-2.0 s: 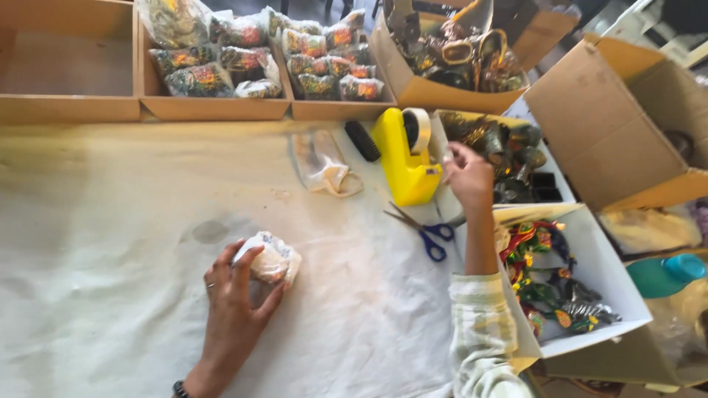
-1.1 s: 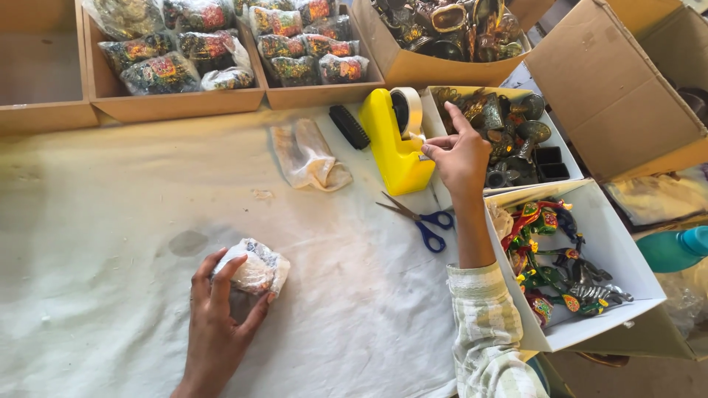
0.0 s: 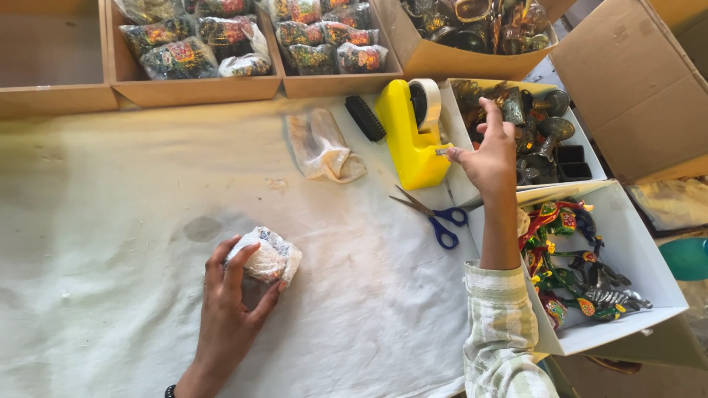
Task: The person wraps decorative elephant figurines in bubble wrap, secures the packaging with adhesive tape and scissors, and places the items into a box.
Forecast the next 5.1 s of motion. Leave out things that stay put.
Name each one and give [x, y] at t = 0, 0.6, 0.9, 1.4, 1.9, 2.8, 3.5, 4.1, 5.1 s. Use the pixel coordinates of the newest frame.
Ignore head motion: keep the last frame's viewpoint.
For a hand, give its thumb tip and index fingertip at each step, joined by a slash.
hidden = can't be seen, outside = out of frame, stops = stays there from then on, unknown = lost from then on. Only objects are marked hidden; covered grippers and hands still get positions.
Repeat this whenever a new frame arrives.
right hand: [448, 158]/[483, 101] [449, 150]/[484, 101] [453, 136]/[482, 100] [449, 137]/[476, 101] [441, 149]/[463, 108] [444, 163]/[443, 146] [449, 151]/[452, 141] [445, 162]/[446, 150] [441, 161]/[446, 157]

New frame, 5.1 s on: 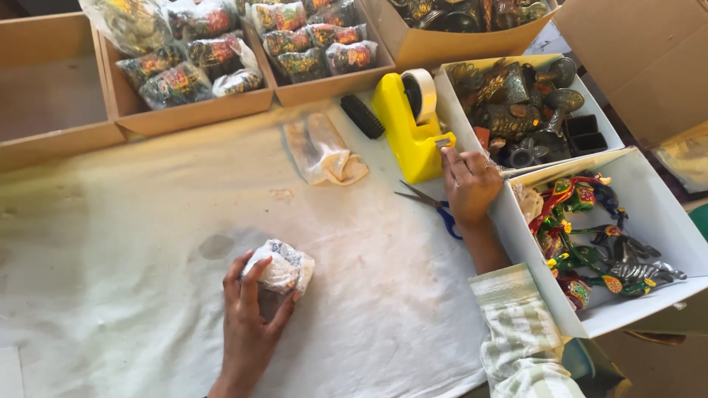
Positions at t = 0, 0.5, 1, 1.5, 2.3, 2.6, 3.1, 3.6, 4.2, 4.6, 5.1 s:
bubble-wrapped elephant figurine: [280, 269] [281, 270] [280, 268] [295, 277] [297, 281] [297, 281] [297, 281] [297, 281] [292, 286] [296, 282] [308, 275]
strip of clear tape: [442, 148] [444, 147] [441, 152] [356, 258] [325, 320] [325, 325] [295, 285] [295, 281] hidden hidden hidden
left hand: [296, 296]/[267, 259] [299, 295]/[271, 259] [297, 294]/[268, 258] [306, 309]/[278, 264] [318, 330]/[323, 322] [317, 326]/[316, 327] [263, 301]/[259, 304] [268, 298]/[264, 295] [282, 310]/[286, 300] [268, 303]/[273, 279] [324, 322]/[326, 282]
right hand: [443, 153]/[447, 148] [444, 153]/[448, 148] [441, 158]/[443, 154] [360, 246]/[364, 251] [336, 316]/[330, 316] [334, 317]/[331, 318] [333, 279]/[335, 273] [332, 278]/[332, 273] [323, 282]/[325, 273] [325, 284]/[324, 274] [333, 269]/[329, 258]

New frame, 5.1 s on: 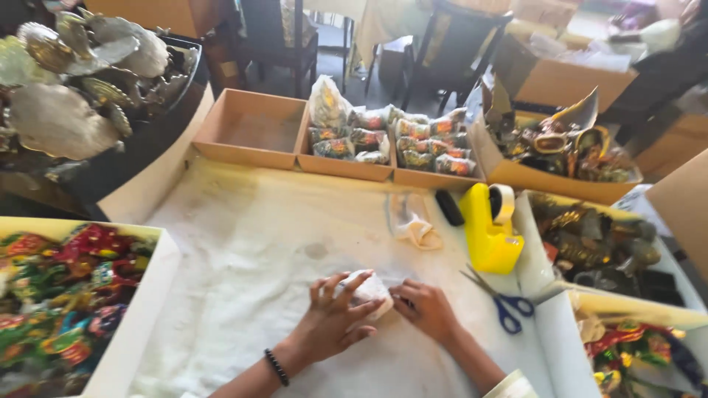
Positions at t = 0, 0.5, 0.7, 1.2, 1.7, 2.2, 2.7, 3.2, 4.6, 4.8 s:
bubble-wrapped elephant figurine: [366, 293] [355, 294] [342, 257] [347, 240] [354, 240] [353, 234] [354, 232] [354, 234] [349, 244] [349, 244]
left hand: [376, 333]/[380, 300] [355, 314]/[359, 281] [345, 270]/[343, 239] [348, 260]/[351, 226] [356, 252]/[360, 234] [355, 246]/[359, 239] [348, 252]/[357, 244] [346, 255]/[352, 248] [77, 292]/[66, 291] [42, 320]/[31, 313]
right hand: [393, 300]/[391, 291] [380, 293]/[380, 288] [377, 293]/[375, 290] [374, 293]/[373, 274] [373, 275]/[377, 232] [368, 287]/[371, 237] [368, 284]/[370, 240] [369, 284]/[369, 241] [362, 289]/[361, 246] [365, 291]/[362, 251]

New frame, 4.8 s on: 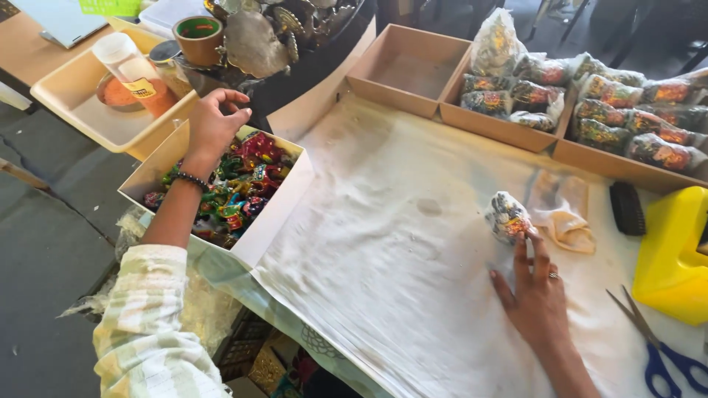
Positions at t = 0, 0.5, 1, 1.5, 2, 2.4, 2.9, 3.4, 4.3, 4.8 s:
bubble-wrapped elephant figurine: [509, 218] [509, 218] [509, 218] [509, 218] [509, 218] [509, 218] [509, 218] [509, 218] [537, 93] [523, 98]
bubble-wrapped dark elephant figurine: [485, 103] [485, 103] [485, 103] [485, 103] [485, 103] [506, 109] [516, 87] [497, 106] stops
left hand: [248, 111]/[245, 101] [239, 99]/[236, 95] [242, 95]/[234, 94] [248, 92]/[231, 76] [514, 108]/[508, 84] [497, 122]/[497, 99] [509, 104]/[517, 73] [483, 67]/[484, 65] [390, 209]/[402, 226] [402, 208]/[410, 228]
right hand: [493, 275]/[522, 237] [495, 276]/[529, 236] [496, 276]/[529, 236] [498, 281]/[535, 242] [527, 293]/[565, 254] [525, 294]/[562, 253] [521, 284]/[560, 243] [522, 286]/[560, 244] [541, 114]/[556, 81] [507, 114]/[513, 86]

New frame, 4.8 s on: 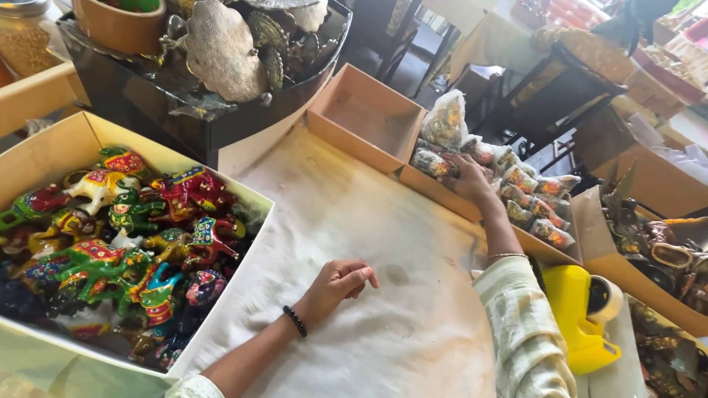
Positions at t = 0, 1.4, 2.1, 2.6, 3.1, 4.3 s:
left hand: [367, 270]/[370, 290] [390, 286]/[383, 313] [381, 283]/[372, 311] [373, 274]/[368, 305] [369, 269]/[365, 300] [295, 257]/[299, 235]
right hand: [442, 178]/[446, 154] [468, 134]/[482, 127] [492, 141]/[512, 126] [498, 151]/[516, 142] [514, 184]/[528, 183] [479, 308]/[473, 290]

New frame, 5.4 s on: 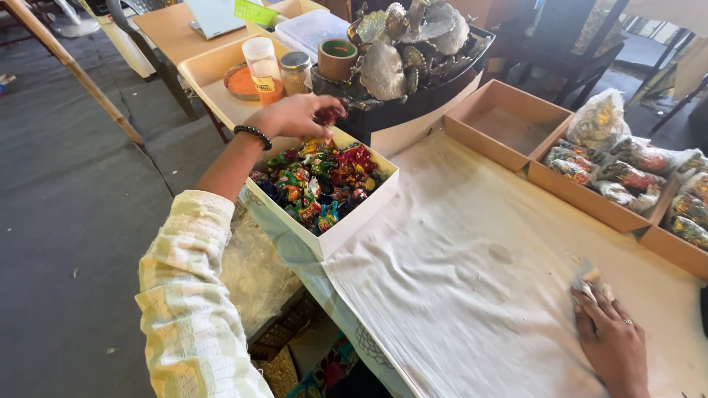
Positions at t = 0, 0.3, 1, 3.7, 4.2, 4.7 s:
left hand: [330, 135]/[338, 107] [318, 158]/[329, 133] [323, 135]/[328, 111] [319, 195]/[338, 141] [309, 157]/[332, 124] [345, 182]/[349, 145]

